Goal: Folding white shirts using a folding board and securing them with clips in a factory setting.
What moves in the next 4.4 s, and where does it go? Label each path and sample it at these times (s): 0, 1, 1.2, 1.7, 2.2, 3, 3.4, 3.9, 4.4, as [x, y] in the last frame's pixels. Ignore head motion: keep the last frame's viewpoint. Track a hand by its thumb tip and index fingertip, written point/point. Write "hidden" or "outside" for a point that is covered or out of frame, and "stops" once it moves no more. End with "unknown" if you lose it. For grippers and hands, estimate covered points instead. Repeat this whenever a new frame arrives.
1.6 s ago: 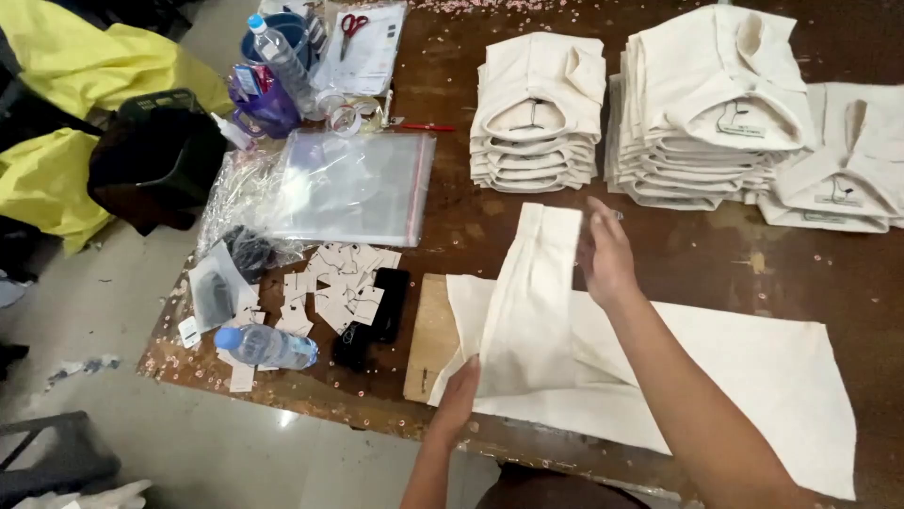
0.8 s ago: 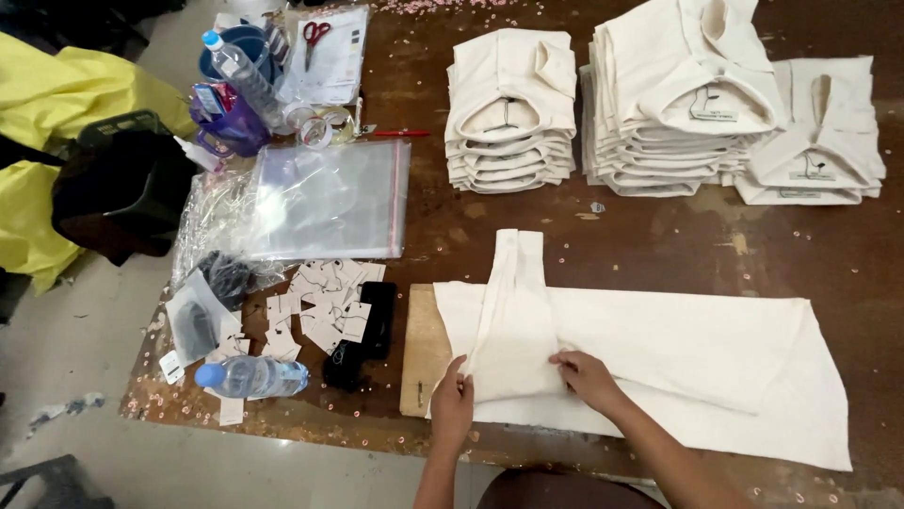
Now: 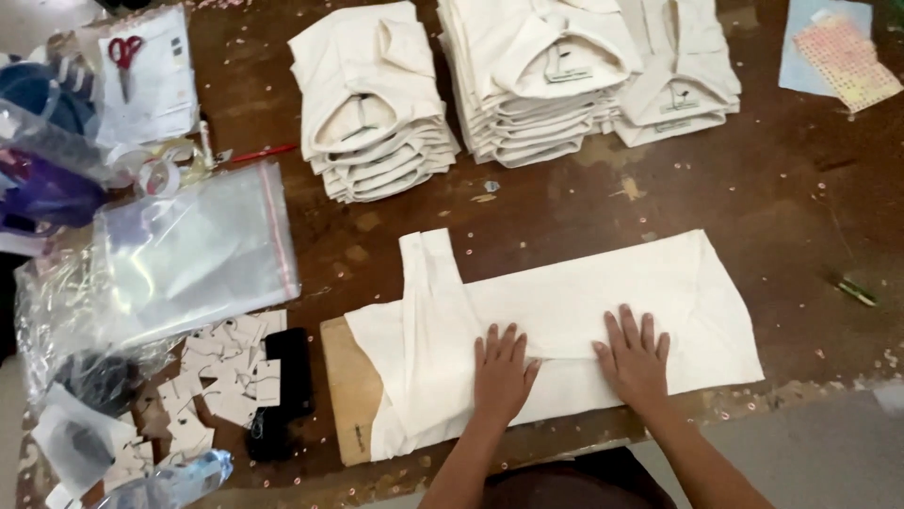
white long-sleeved shirt: [551, 336] [565, 342] [575, 346] [578, 352] [578, 345] stops
left hand: [539, 362]/[523, 338] [691, 359]/[686, 326] [703, 368]/[694, 337] [713, 377]/[698, 348] [715, 378]/[702, 351] stops
right hand: [599, 344]/[607, 317] [710, 279]/[706, 250] [693, 301]/[681, 269] [673, 326]/[651, 295] [716, 302]/[702, 266] stops

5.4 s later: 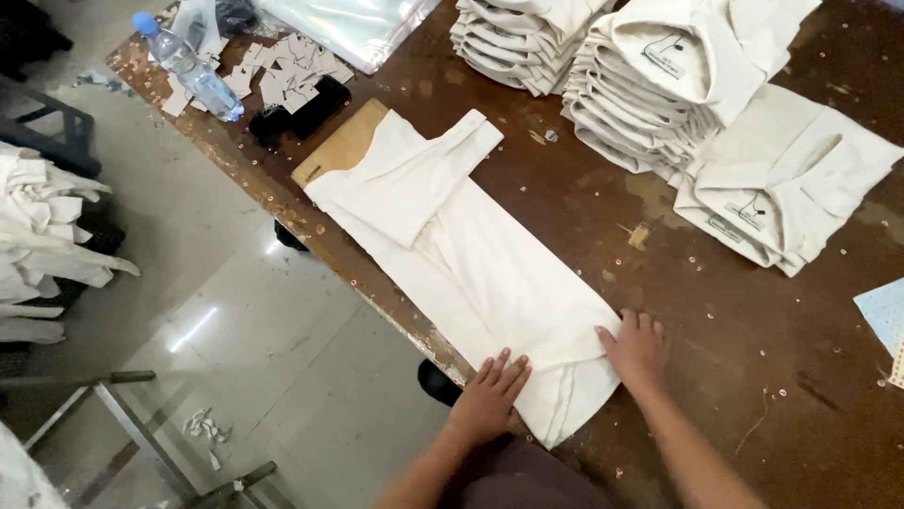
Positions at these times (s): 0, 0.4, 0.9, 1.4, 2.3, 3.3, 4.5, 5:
white long-sleeved shirt: [469, 264] [469, 264] [444, 242] [444, 244] [443, 241] [439, 242] [432, 234] [433, 235]
green and black thread snips: [699, 453] [699, 453] [699, 453] [699, 453] [699, 453] [691, 446] [473, 301] [466, 298]
left hand: [518, 409]/[530, 367] [518, 411]/[529, 371] [477, 362]/[490, 351] [469, 352]/[443, 338] [470, 313]/[470, 307] [461, 295]/[465, 300] [456, 291]/[457, 299] [457, 297]/[457, 304]
right hand: [598, 327]/[623, 314] [605, 332]/[601, 336] [562, 281]/[560, 282] [546, 318]/[541, 300] [535, 357]/[532, 321] [684, 439]/[692, 444] [466, 306]/[477, 301] [460, 305]/[472, 305]

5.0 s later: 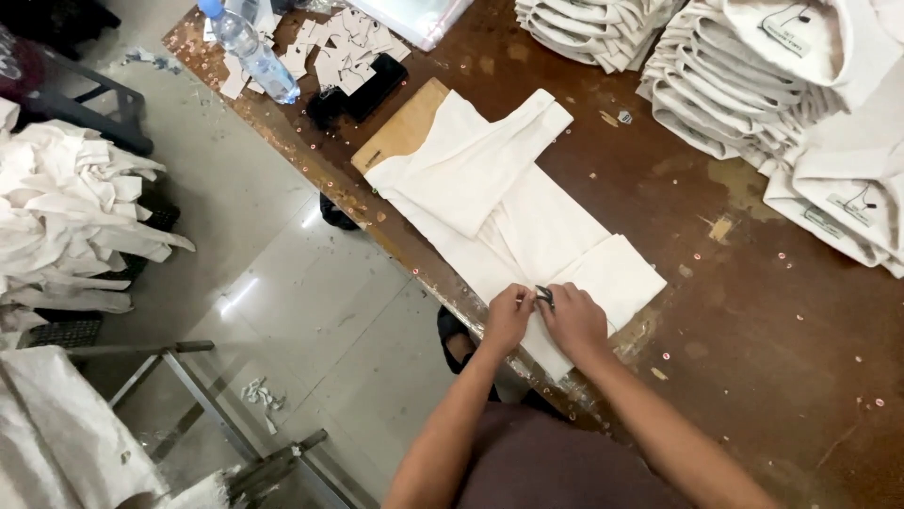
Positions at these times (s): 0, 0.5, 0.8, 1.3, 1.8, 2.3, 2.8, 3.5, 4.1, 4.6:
green and black thread snips: [545, 296] [540, 294] [539, 295] [545, 297] [537, 302] [534, 301] [533, 302] [590, 306] [681, 363] [694, 362]
left hand: [533, 294]/[532, 300] [531, 293]/[530, 297] [530, 294]/[530, 298] [523, 290]/[524, 297] [529, 290]/[524, 295] [531, 289]/[525, 294] [529, 287]/[525, 291] [431, 292]/[417, 280] [576, 365]/[571, 322] [570, 328]/[569, 312]
right hand: [538, 303]/[550, 302] [536, 300]/[548, 299] [538, 303]/[549, 303] [543, 306]/[554, 297] [533, 311]/[544, 305] [530, 309]/[543, 304] [531, 309]/[543, 307] [578, 308]/[589, 300] [674, 365]/[687, 355] [678, 361]/[698, 345]

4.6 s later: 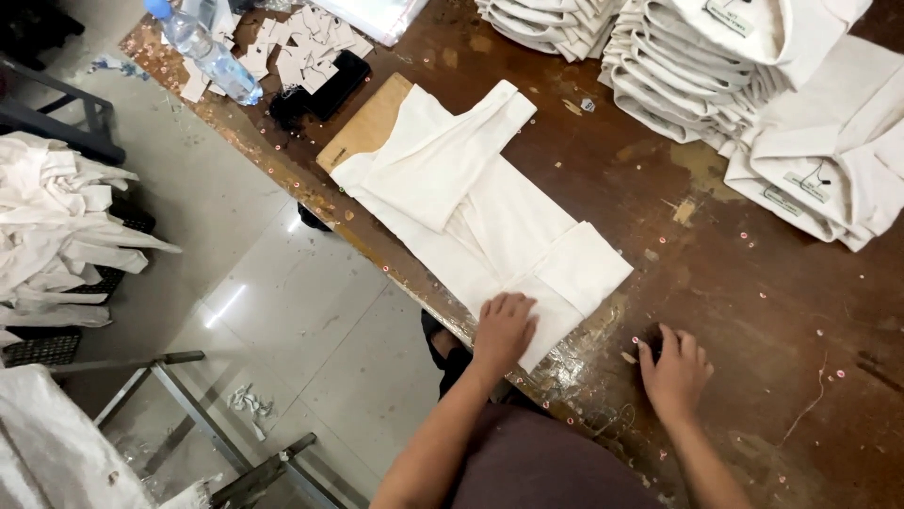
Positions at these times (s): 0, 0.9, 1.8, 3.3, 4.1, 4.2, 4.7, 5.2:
white long-sleeved shirt: [477, 219] [475, 205] stops
green and black thread snips: [654, 344] [610, 254] [598, 246] [579, 233] [571, 233] [569, 233] [563, 235] [574, 233]
left hand: [534, 316]/[534, 301] [552, 272]/[561, 266] [556, 253]/[558, 246] [553, 236]/[553, 237] [556, 225]/[550, 228] stops
right hand: [642, 344]/[662, 327] [600, 251]/[610, 252] [591, 246]/[593, 239] [572, 235]/[581, 223] [567, 238]/[574, 233] [567, 236]/[573, 233] [558, 238]/[568, 237] [570, 237]/[578, 236]

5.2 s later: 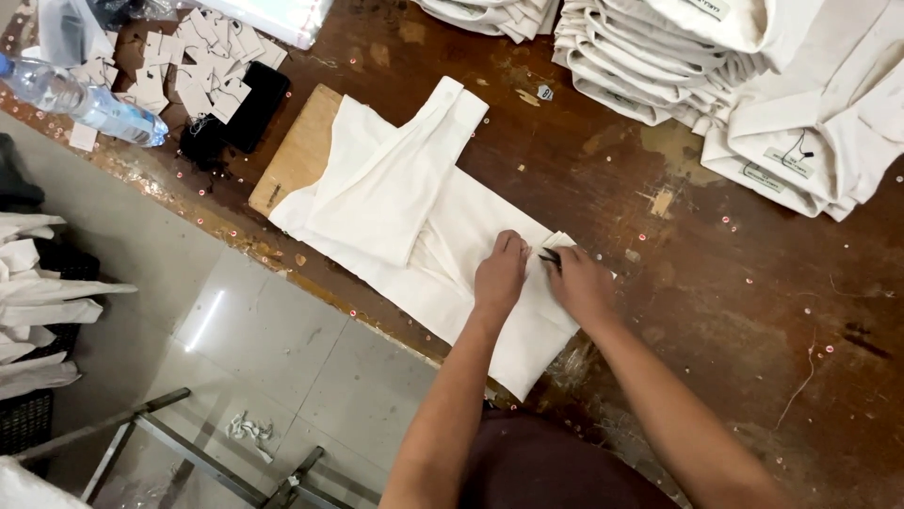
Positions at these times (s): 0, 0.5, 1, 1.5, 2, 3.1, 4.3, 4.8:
green and black thread snips: [551, 257] [547, 267] [580, 284] [579, 284] [617, 312] [554, 272] [534, 259] [659, 331]
left hand: [525, 250]/[519, 254] [507, 241]/[507, 244] [492, 252]/[493, 236] [533, 261]/[533, 259] [532, 263]/[530, 261] [522, 255]/[524, 254] [520, 251]/[519, 254] [337, 331]/[304, 315]
right hand: [548, 264]/[556, 258] [542, 272]/[550, 260] [570, 284]/[580, 275] [570, 283]/[578, 275] [608, 312]/[618, 305] [546, 274]/[553, 264] [530, 265]/[538, 265] [654, 339]/[667, 329]

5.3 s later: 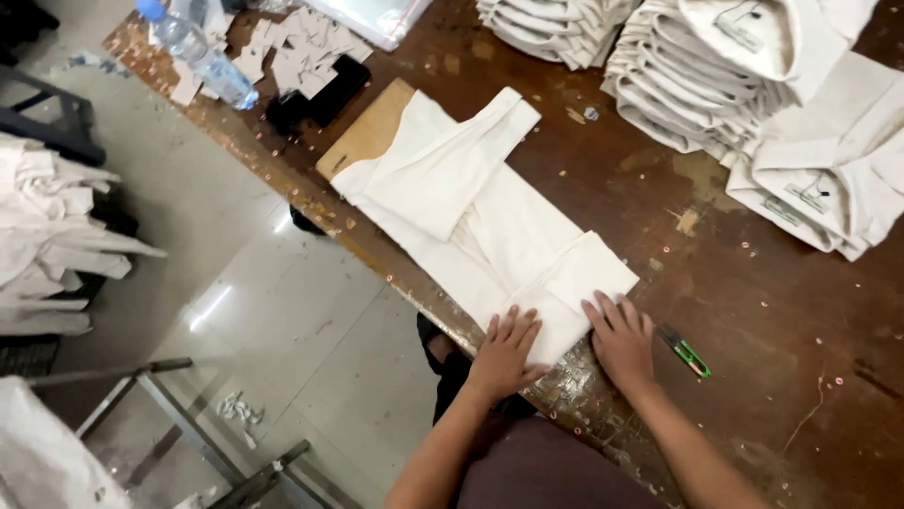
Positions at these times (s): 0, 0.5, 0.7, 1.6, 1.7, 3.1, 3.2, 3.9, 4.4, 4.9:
white long-sleeved shirt: [483, 226] [449, 199] [426, 180] [392, 151] [384, 145] [438, 188] [441, 188] [448, 192] [426, 167] [387, 119]
wooden folding board: [366, 130] [366, 130] [366, 130] [373, 134] [371, 121] [486, 263] [495, 266] [636, 282] [646, 267] [646, 267]
left hand: [551, 372]/[539, 324] [484, 297]/[489, 284] [408, 227]/[427, 230] [319, 150]/[320, 165] [307, 137]/[305, 148] [401, 246]/[403, 240] [395, 238]/[402, 235] [418, 253]/[416, 270] [370, 212]/[367, 224] [296, 104]/[297, 87]
right hand: [599, 329]/[584, 304] [536, 246]/[534, 244] [440, 154]/[447, 160] [413, 101]/[434, 112] [408, 96]/[427, 102] [482, 260]/[478, 259] [490, 264]/[488, 260] [650, 328]/[671, 333] [393, 236]/[407, 207] [356, 182]/[371, 157]

